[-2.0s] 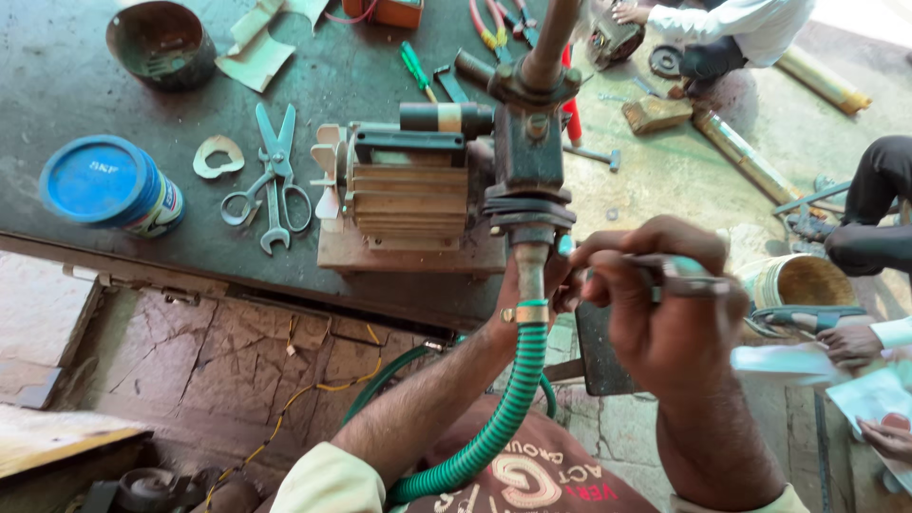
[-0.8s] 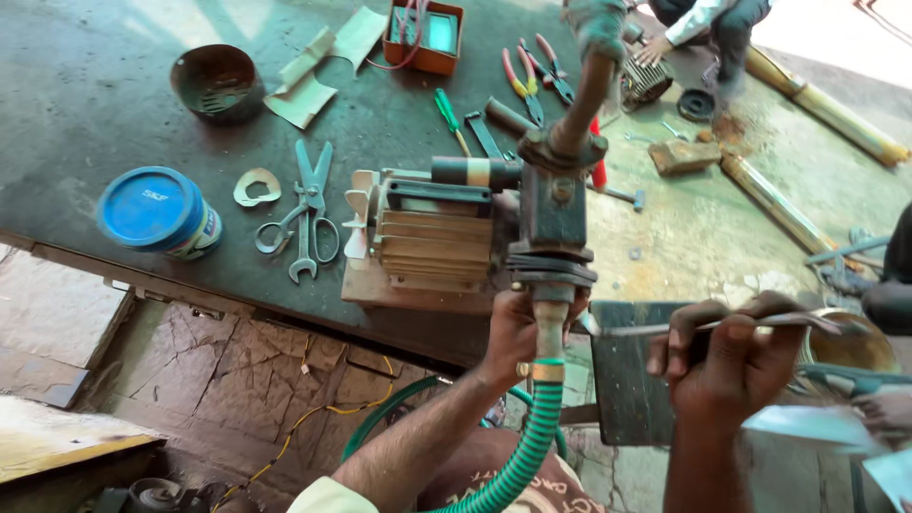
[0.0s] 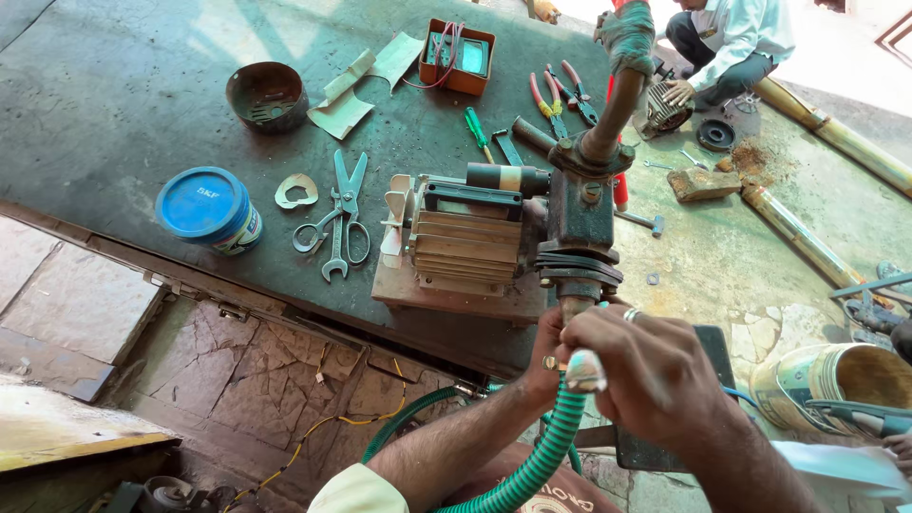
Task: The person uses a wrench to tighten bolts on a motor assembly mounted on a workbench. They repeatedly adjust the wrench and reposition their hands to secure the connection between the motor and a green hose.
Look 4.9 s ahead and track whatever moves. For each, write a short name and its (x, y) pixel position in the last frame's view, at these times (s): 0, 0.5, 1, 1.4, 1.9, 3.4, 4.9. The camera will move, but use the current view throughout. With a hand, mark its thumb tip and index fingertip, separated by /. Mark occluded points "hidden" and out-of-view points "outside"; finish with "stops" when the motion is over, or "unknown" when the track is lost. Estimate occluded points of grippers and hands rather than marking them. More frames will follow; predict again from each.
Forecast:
silver offset ring wrench: (586, 356) (691, 314) (629, 326) (729, 342) (696, 294) (717, 332) (613, 316)
left hand: (605, 331)/(608, 323) (604, 313)/(609, 319) (609, 320)/(609, 303) (609, 309)/(625, 303) (605, 306)/(612, 301) (601, 331)/(610, 326) (593, 314)/(617, 330)
right hand: (574, 348)/(584, 336) (652, 305)/(675, 293) (660, 315)/(657, 319) (751, 355)/(763, 337) (675, 298)/(684, 285) (793, 336)/(747, 325) (566, 299)/(587, 279)

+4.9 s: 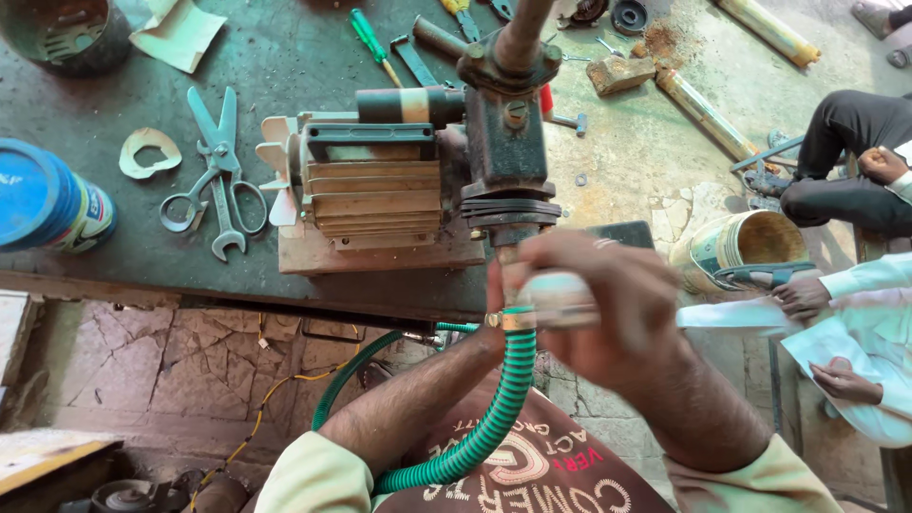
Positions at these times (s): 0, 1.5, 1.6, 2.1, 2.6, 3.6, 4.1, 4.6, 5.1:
silver offset ring wrench: (559, 292) (597, 304) (525, 323) (583, 251) (654, 269) (712, 252) (682, 289) (441, 372) (167, 466)
left hand: (534, 251)/(561, 265) (501, 255)/(572, 260) (500, 258)/(560, 257) (546, 244)/(548, 242) (550, 230)/(568, 233) (465, 233)/(477, 235) (472, 227)/(476, 244) (352, 234)/(375, 234) (178, 370)/(213, 375)
right hand: (499, 281)/(521, 249) (561, 302)/(581, 256) (500, 304)/(529, 275) (618, 240)/(618, 242) (649, 261)/(670, 246) (872, 274)/(818, 233) (816, 354)/(792, 263) (634, 391)/(630, 363) (274, 499)/(289, 441)

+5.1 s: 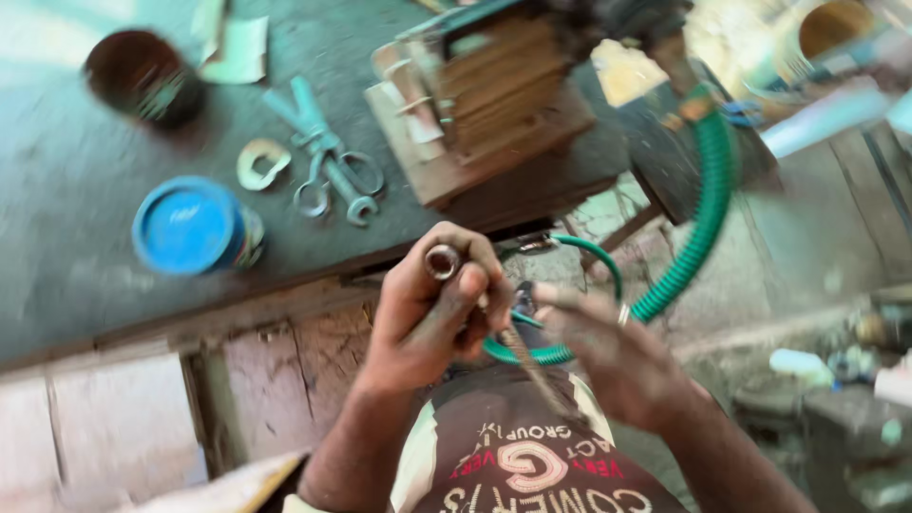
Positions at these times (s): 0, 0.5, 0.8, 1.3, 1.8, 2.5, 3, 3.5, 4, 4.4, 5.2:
silver offset ring wrench: (510, 339) (593, 232) (612, 139) (606, 126) (546, 154) (562, 166) (564, 172) (565, 176) (567, 181) (566, 154) (626, 134)
left hand: (479, 259)/(492, 264) (523, 36)/outside outside (552, 3)/outside outside outside (563, 18)/(551, 8) (569, 1)/outside (557, 9)/outside (552, 3)/outside outside
right hand: (557, 368)/(540, 322) (574, 233)/(579, 210) (589, 146)/(639, 110) (584, 126)/(643, 100) (527, 187)/(526, 155) (554, 159)/(555, 162) (549, 168)/(525, 145) (657, 196)/(640, 173) (566, 178)/(555, 172) (557, 155)/(552, 142) (589, 140)/(613, 119)

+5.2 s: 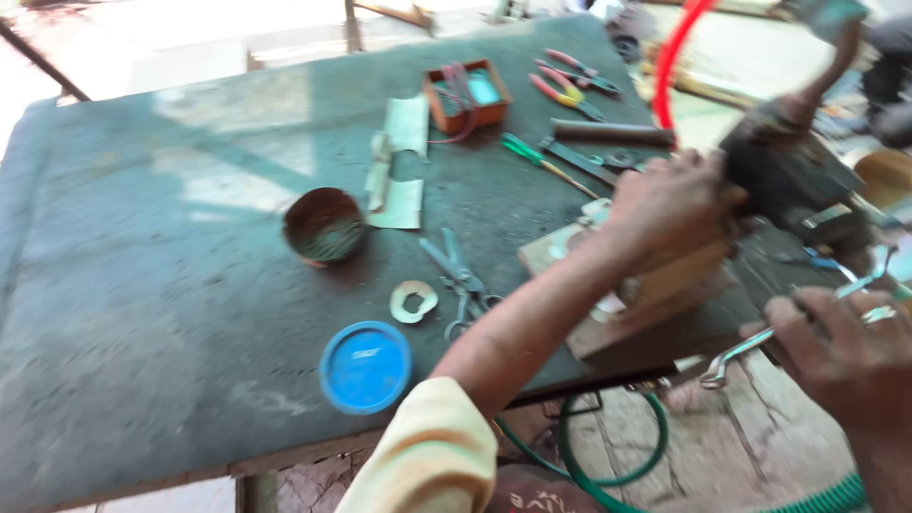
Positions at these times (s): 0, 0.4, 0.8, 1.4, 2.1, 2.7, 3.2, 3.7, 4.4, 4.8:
silver offset ring wrench: (798, 318) (858, 323) outside (709, 305) (727, 321) outside (716, 318) (885, 226) (719, 313) outside
left hand: (747, 198)/(709, 170) (733, 195)/(716, 164) (713, 192)/(684, 160) (713, 192)/(684, 158) (715, 195)/(687, 163) (711, 190)/(680, 156) (712, 193)/(685, 155) (712, 196)/(686, 158) (712, 192)/(686, 160) (719, 196)/(686, 166)
right hand: (755, 316)/(782, 303) (732, 288)/(733, 286) (906, 277)/(886, 281) (700, 306)/(695, 295) (692, 319)/(712, 318) outside (680, 319)/(702, 313) (829, 262)/(828, 264) (712, 318)/(708, 311) outside

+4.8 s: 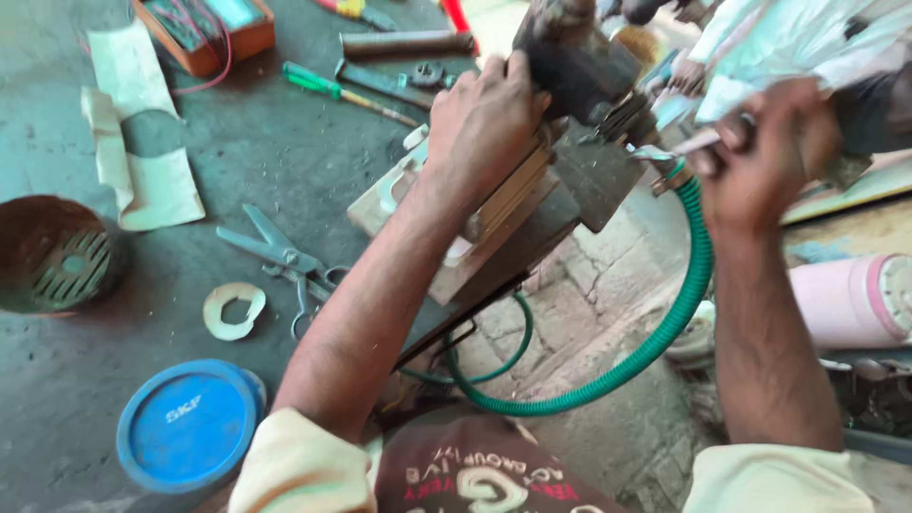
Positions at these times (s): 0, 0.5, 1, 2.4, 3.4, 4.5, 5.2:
silver offset ring wrench: (712, 138) (585, 207) (581, 210) (570, 209) (575, 207) (580, 208) (747, 165)
right hand: (786, 88)/(760, 110) (575, 211)/(571, 213) (568, 205)/(566, 202) (568, 215)/(562, 213) (569, 211)/(563, 207) (577, 220)/(569, 213) (749, 166)/(715, 174)

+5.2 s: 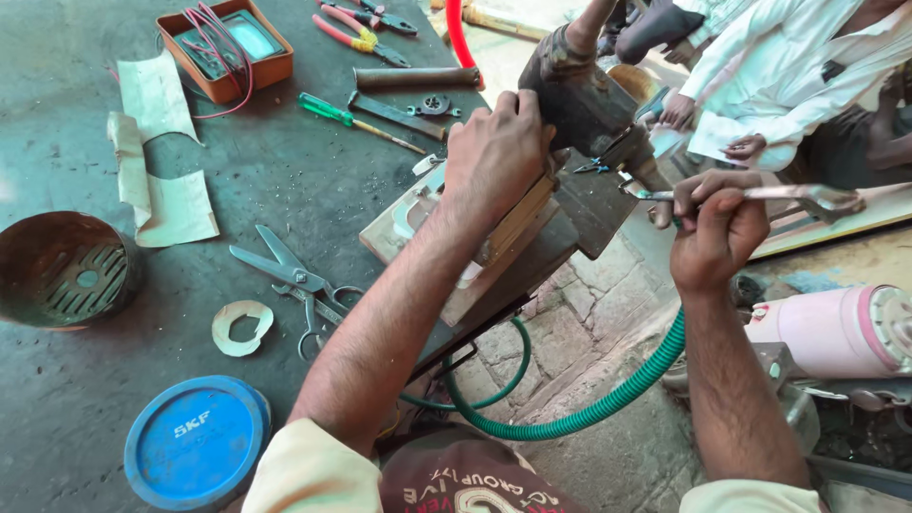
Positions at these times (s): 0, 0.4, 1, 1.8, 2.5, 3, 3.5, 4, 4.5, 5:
silver offset ring wrench: (734, 192) (589, 245) (746, 186) (684, 141) (587, 237) (690, 230) (679, 130) (583, 240) (694, 155) (552, 241)
right hand: (736, 193)/(705, 200) (568, 253)/(585, 243) (774, 161)/(748, 181) (750, 97)/(716, 132) (576, 238)/(585, 237) (671, 220)/(666, 219) (723, 97)/(707, 127) (557, 243)/(578, 233) (766, 130)/(732, 156) (534, 264)/(546, 257)

